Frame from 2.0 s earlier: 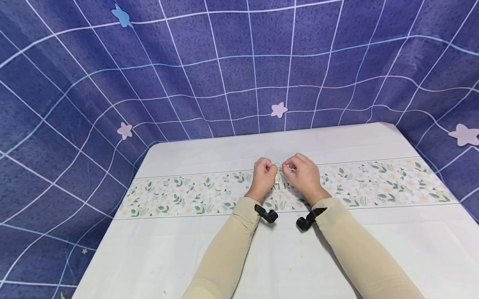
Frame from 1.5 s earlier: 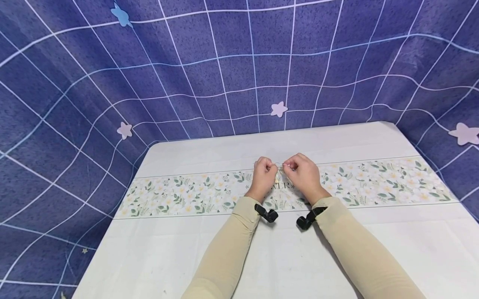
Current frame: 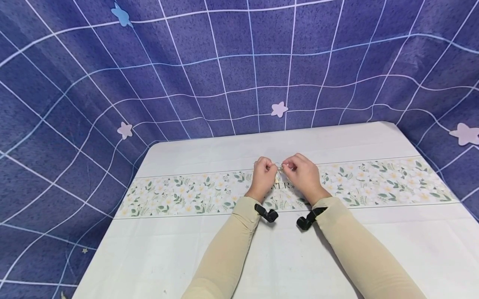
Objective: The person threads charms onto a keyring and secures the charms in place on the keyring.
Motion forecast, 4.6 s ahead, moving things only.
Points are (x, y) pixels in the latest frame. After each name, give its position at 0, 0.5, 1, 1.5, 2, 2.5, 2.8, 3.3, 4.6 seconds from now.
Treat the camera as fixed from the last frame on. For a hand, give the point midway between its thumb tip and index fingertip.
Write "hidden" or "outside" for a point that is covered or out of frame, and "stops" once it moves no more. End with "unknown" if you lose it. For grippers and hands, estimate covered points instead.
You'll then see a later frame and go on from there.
right hand: (280, 164) (280, 165) (278, 164) (280, 165) (281, 164) (281, 165) (281, 166) (279, 166) (275, 173)

